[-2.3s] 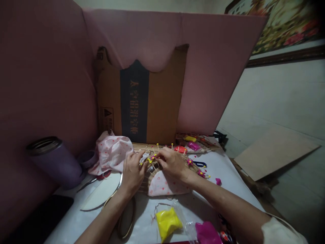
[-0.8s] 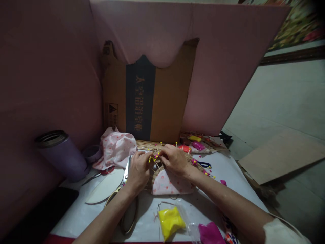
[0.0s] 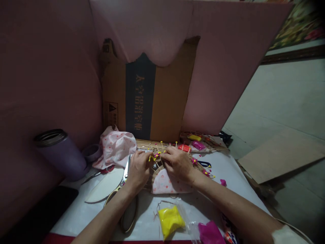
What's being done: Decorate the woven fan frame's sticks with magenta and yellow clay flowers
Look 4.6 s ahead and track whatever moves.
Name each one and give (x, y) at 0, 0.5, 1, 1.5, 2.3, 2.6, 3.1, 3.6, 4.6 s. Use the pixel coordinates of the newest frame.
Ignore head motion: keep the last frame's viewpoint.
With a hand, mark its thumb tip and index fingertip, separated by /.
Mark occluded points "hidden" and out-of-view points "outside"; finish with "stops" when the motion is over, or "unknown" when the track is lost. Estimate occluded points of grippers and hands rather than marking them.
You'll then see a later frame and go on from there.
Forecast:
small bit of magenta clay: hidden hidden hidden hidden (194, 180) (192, 180) (190, 177) (187, 184) (189, 180)
left hand: (151, 160)/(154, 156) (151, 161)/(155, 155) (161, 164)/(163, 159) (186, 186)/(187, 191) (183, 177)/(182, 182) (183, 182)/(179, 178) (184, 181)/(181, 177) (188, 186)/(184, 183) (179, 171)/(174, 179)
right hand: (163, 159)/(163, 161) (164, 160)/(161, 162) (176, 169)/(176, 168) (188, 183)/(189, 185) (195, 171)/(192, 180) (193, 174)/(191, 182) (193, 175)/(188, 177) (189, 184)/(189, 183) (191, 178)/(190, 180)

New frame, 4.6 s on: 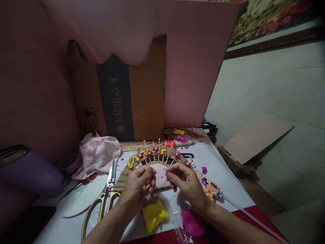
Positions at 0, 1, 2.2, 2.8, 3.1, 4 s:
left hand: (155, 168)/(153, 177) (149, 165)/(151, 169) (144, 165)/(141, 165) (145, 164)/(143, 173) (129, 159)/(130, 153) (131, 164)/(134, 155)
right hand: (168, 173)/(168, 174) (154, 168)/(154, 174) (147, 165)/(146, 169) (148, 170)/(146, 171) (144, 162)/(144, 163) (141, 158)/(142, 159)

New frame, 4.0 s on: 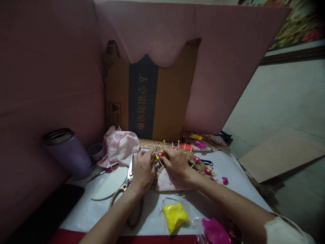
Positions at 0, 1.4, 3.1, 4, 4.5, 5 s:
right hand: (162, 156)/(162, 157) (166, 165)/(161, 158) (220, 185)/(215, 185) (222, 201)/(217, 199) (224, 195)/(219, 192) (227, 194)/(223, 194)

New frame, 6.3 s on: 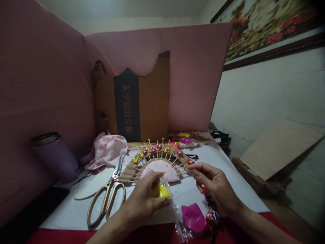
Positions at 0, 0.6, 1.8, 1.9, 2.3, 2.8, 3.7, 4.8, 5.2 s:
bag of yellow clay: (162, 192) (162, 192) (166, 195) (167, 197) (167, 198) (167, 197) (169, 206) (165, 200) (165, 199)
left hand: (167, 201)/(165, 179) (174, 202)/(169, 177) (176, 202)/(175, 180) (177, 203)/(176, 181) (178, 204)/(177, 183) (179, 204)/(177, 189) (178, 205)/(176, 189) (174, 196)/(173, 184) (174, 195)/(173, 184)
right hand: (191, 171)/(187, 169) (187, 184)/(180, 184) (184, 198)/(180, 198) (185, 197)/(179, 197) (182, 201)/(175, 203) (182, 205)/(180, 208) (185, 206)/(184, 209) (193, 173)/(190, 181) (190, 179)/(185, 179)

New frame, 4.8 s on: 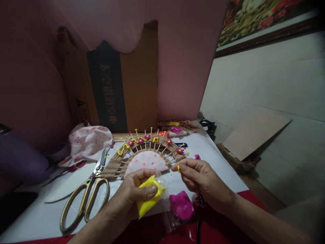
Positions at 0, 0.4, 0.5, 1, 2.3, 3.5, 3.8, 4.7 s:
bag of yellow clay: (150, 195) (150, 194) (150, 194) (148, 190) (149, 198) (160, 201) (160, 202) (161, 214)
small bit of yellow clay: (178, 167) (175, 172) (175, 173) hidden hidden hidden hidden hidden
left hand: (159, 190)/(159, 176) (159, 190)/(160, 177) (159, 189)/(158, 176) (156, 184)/(154, 172) (165, 194)/(162, 180) (164, 185)/(162, 188) (162, 184)/(161, 189) (163, 192)/(163, 195)
right hand: (180, 164)/(177, 172) (177, 170)/(172, 170) (176, 169)/(173, 171) (172, 182)/(173, 184) (173, 207)/(154, 202) (170, 185)/(175, 193) (170, 187)/(173, 195) (169, 196)/(172, 205)

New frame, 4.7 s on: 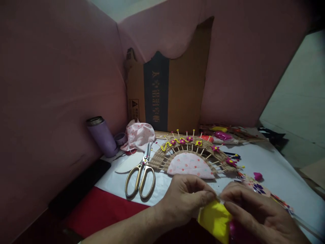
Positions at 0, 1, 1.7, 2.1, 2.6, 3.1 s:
bag of yellow clay: (215, 218) (214, 219) hidden hidden (192, 202) (186, 201)
small bit of yellow clay: hidden hidden (227, 191) (216, 185) (202, 178) (196, 173)
left hand: (221, 196)/(217, 200) (216, 193)/(211, 199) (218, 193)/(215, 195) (220, 189)/(216, 199) (210, 184)/(203, 177) (200, 173)/(196, 171)
right hand: (225, 204)/(226, 216) (225, 199)/(232, 215) (226, 197)/(217, 172) (230, 198)/(216, 171) (225, 195)/(223, 194) (228, 194)/(227, 200)

